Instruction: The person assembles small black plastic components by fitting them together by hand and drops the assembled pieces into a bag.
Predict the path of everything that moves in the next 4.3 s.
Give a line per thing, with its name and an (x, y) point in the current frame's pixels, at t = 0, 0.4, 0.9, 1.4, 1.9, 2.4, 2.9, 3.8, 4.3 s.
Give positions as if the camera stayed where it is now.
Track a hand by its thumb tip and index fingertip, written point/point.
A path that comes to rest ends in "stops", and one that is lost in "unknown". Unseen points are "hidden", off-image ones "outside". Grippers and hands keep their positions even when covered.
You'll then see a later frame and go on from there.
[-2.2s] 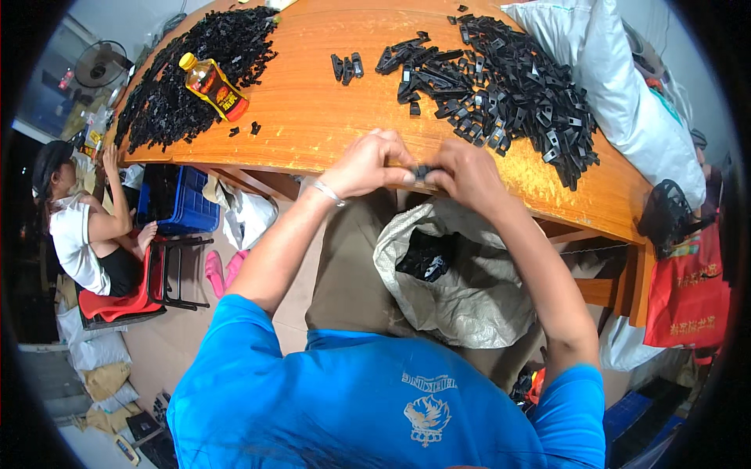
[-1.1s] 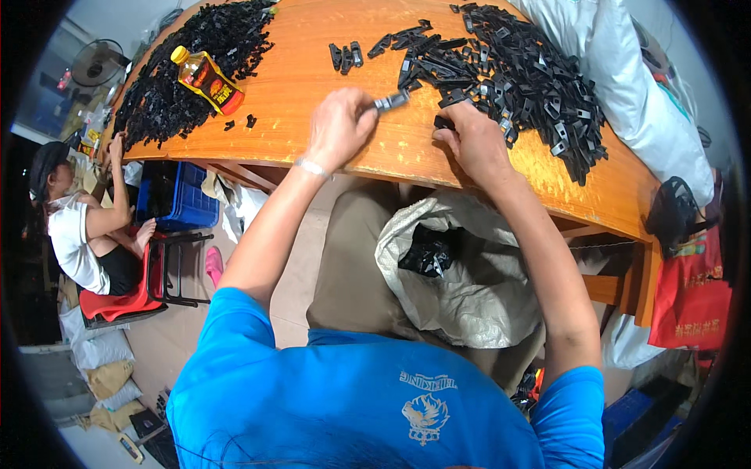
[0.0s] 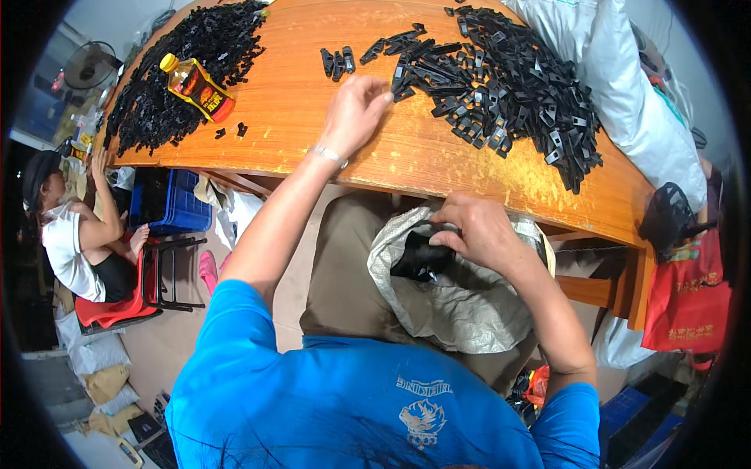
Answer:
flat black plastic clip piece: hidden (439, 111) (410, 128) (440, 151) (443, 154) (430, 148) (407, 139) hidden hidden
long black plastic clip lever: hidden hidden hidden hidden (393, 107) (402, 146) (390, 141) hidden hidden
long black plastic clip lever: hidden hidden hidden hidden hidden hidden hidden (371, 79) (392, 113)
left hand: (396, 103)/(390, 95) (402, 102)/(398, 92) (432, 88)/(432, 78) (445, 93)/(442, 83) (382, 93)/(384, 85) (396, 150)/(403, 115) (387, 151)/(380, 140) (371, 93)/(365, 65) (390, 126)/(389, 108)
right hand: (436, 232)/(440, 218) (437, 118)/(437, 111) (423, 128)/(421, 126) (434, 156)/(435, 139) (443, 165)/(453, 157) (425, 155)/(429, 142) (407, 146)/(409, 136) (415, 118)/(414, 116) (444, 153)/(445, 141)

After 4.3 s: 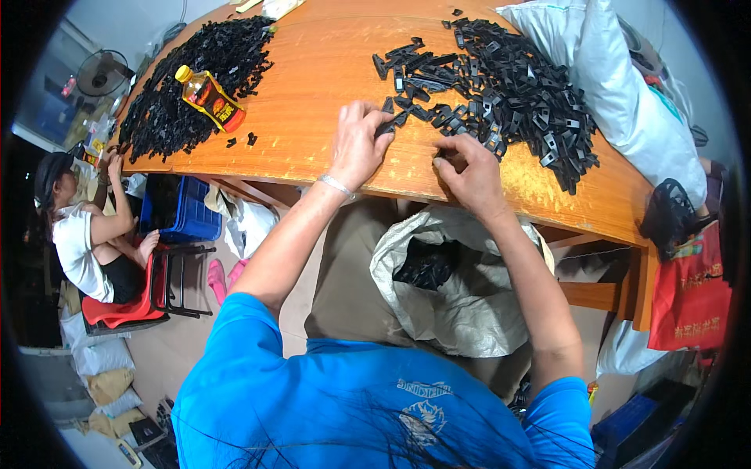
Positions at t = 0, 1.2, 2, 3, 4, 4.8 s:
long black plastic clip lever: (391, 123) (418, 160) hidden hidden hidden hidden
long black plastic clip lever: (386, 107) (385, 114) (386, 112) (416, 163) hidden hidden
flat black plastic clip piece: hidden hidden (440, 115) (455, 153) hidden hidden
long black plastic clip lever: (412, 108) (412, 108) (412, 108) (412, 108) (430, 131) (422, 150)
flat black plastic clip piece: hidden hidden hidden hidden (455, 125) (461, 158)
left hand: (389, 136)/(388, 119) (412, 168)/(408, 156) (389, 121)/(379, 100) (405, 168)/(406, 152) (421, 136)/(425, 119) (412, 157)/(407, 146)
right hand: (441, 159)/(441, 148) (446, 167)/(445, 152) (440, 124)/(448, 118) (450, 164)/(459, 151) (455, 132)/(462, 127) (462, 168)/(469, 158)

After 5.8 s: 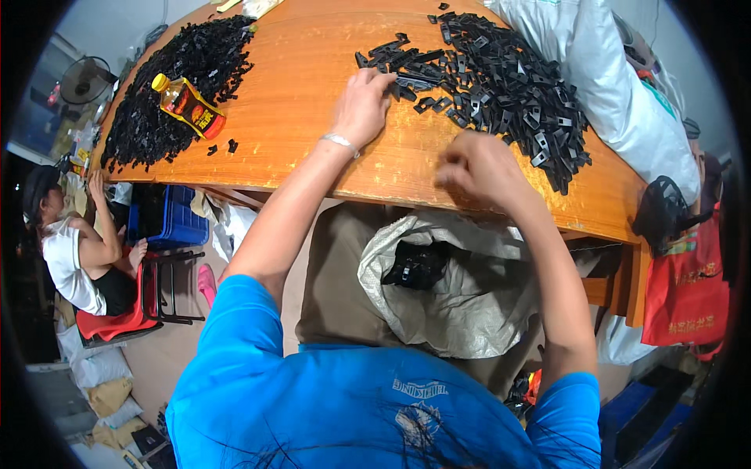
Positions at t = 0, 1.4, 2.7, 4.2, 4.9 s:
long black plastic clip lever: (388, 80) (400, 157) hidden hidden hidden
long black plastic clip lever: hidden hidden (427, 91) (417, 142) (417, 199)
flat black plastic clip piece: hidden hidden (420, 126) (440, 140) (432, 198)
left hand: (387, 97)/(391, 80) (388, 165)/(394, 142) (417, 96)/(420, 82) (407, 147)/(405, 138) (411, 169)/(413, 159)
right hand: (443, 183)/(446, 166) (425, 158)/(428, 145) (428, 124)/(426, 120) (447, 143)/(446, 136) (442, 191)/(448, 177)

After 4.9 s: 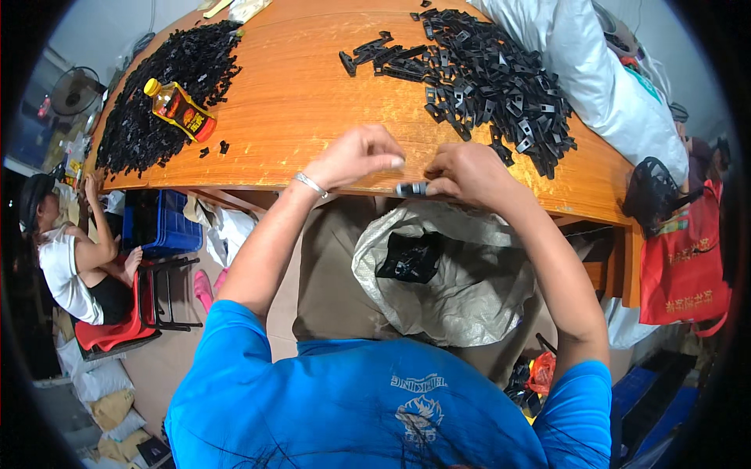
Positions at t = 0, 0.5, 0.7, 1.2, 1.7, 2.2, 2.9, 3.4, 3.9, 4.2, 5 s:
long black plastic clip lever: hidden (411, 79) (408, 88) (399, 130) (396, 129) hidden hidden hidden hidden hidden hidden
flat black plastic clip piece: hidden (432, 93) (428, 112) (433, 133) (411, 128) hidden hidden hidden hidden hidden hidden
long black plastic clip lever: hidden hidden hidden hidden hidden (411, 66) (414, 117) (403, 116) (403, 117) (407, 138) hidden
flat black plastic clip piece: hidden hidden hidden hidden hidden (431, 93) (445, 124) (422, 151) (422, 115) (418, 137) hidden
left hand: (398, 161)/(401, 152) (405, 82)/(404, 73) (404, 92)/(397, 87) (389, 136)/(386, 125) (395, 139)/(391, 130) (403, 81)/(408, 66) (414, 127)/(416, 109) (411, 153)/(405, 149) (395, 124)/(391, 115) (397, 133)/(396, 124) (412, 50)/(411, 49)
right hand: (430, 182)/(436, 168) (433, 113)/(434, 108) (431, 118)/(429, 106) (434, 143)/(443, 136) (410, 137)/(411, 127) (428, 110)/(438, 101) (434, 129)/(431, 118) (423, 157)/(424, 142) (422, 120)/(424, 108) (420, 145)/(422, 134) (436, 81)/(434, 81)

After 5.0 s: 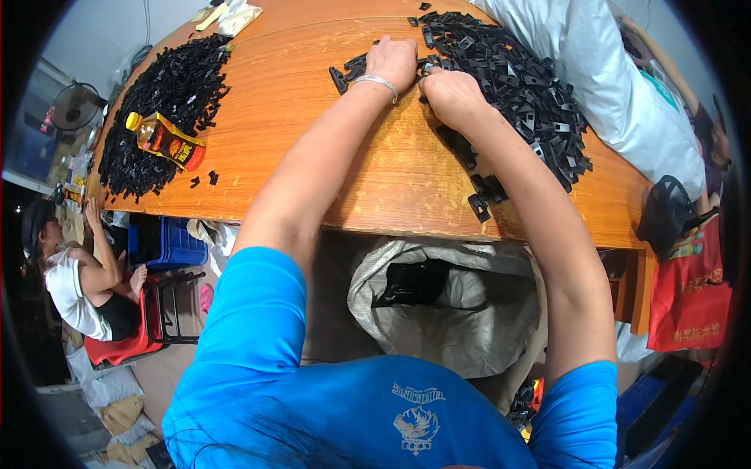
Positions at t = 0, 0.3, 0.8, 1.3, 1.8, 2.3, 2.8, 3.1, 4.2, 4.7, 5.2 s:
long black plastic clip lever: (419, 63) (406, 58) (391, 164) (387, 170) (393, 216) hidden hidden hidden hidden hidden hidden
flat black plastic clip piece: (428, 69) (418, 78) (429, 174) (411, 164) (410, 214) hidden hidden hidden hidden hidden hidden
long black plastic clip lever: hidden hidden (376, 75) (376, 75) (376, 75) (385, 65) (389, 124) (381, 160) hidden hidden hidden
flat black plastic clip piece: hidden hidden (434, 110) (434, 110) (434, 110) (430, 100) (425, 174) (426, 175) hidden hidden hidden
long black plastic clip lever: (338, 80) (338, 80) (338, 80) (338, 80) (338, 80) (338, 80) (338, 80) (338, 80) (338, 80) (332, 79) (359, 137)
flat black plastic clip piece: hidden hidden hidden hidden hidden hidden hidden hidden hidden (355, 93) (416, 163)
left hand: (405, 60)/(405, 58) (401, 60)/(399, 48) (386, 172)/(396, 127) (378, 180)/(374, 169) (385, 203)/(385, 189) (381, 76)/(375, 68) (390, 139)/(386, 132) (373, 148)/(385, 138) (341, 126)/(336, 115) (337, 75)/(326, 63) (355, 132)/(356, 127)
right hand: (432, 95)/(431, 94) (434, 89)/(431, 89) (423, 179)/(425, 160) (413, 170)/(415, 158) (416, 217)/(419, 200) (436, 101)/(433, 100) (436, 172)/(436, 170) (435, 178)/(440, 175) (415, 242)/(417, 225) (359, 95)/(352, 89) (428, 168)/(425, 163)

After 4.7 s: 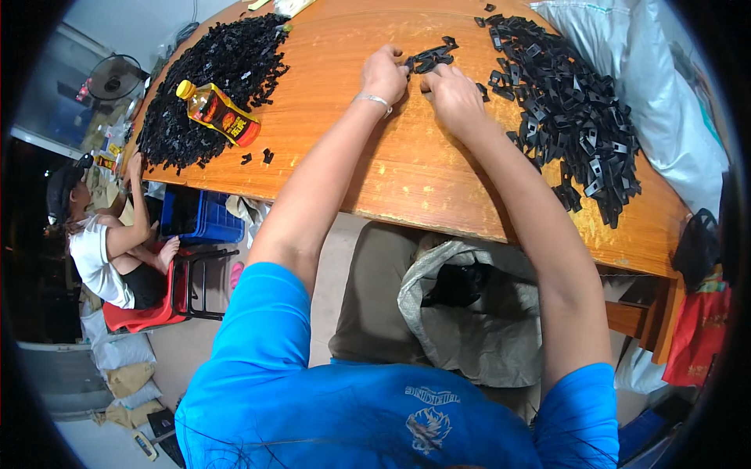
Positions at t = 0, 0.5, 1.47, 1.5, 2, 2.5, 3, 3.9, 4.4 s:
long black plastic clip lever: (402, 70) (429, 135) (464, 165) (464, 164) (472, 157) (466, 174) (456, 168) hidden hidden
flat black plastic clip piece: (426, 88) (485, 166) (485, 159) (483, 159) (503, 145) (492, 164) (480, 167) hidden hidden
long black plastic clip lever: hidden (445, 71) (445, 71) (445, 71) (445, 71) (445, 71) (445, 71) (448, 66) (478, 167)
flat black plastic clip piece: (481, 93) (481, 93) (481, 93) (481, 93) (481, 93) (481, 93) (481, 93) (474, 87) (495, 118)
left hand: (407, 68)/(396, 54) (424, 127)/(426, 122) (451, 167)/(451, 155) (451, 165)/(451, 154) (459, 165)/(464, 150) (452, 168)/(459, 158) (446, 173)/(444, 159) (449, 77)/(437, 68) (460, 165)/(457, 154)
right hand: (430, 90)/(423, 84) (495, 173)/(494, 167) (486, 165)/(487, 153) (485, 164)/(486, 153) (500, 154)/(506, 142) (487, 176)/(493, 164) (481, 176)/(483, 163) (470, 99)/(473, 91) (492, 129)/(493, 118)

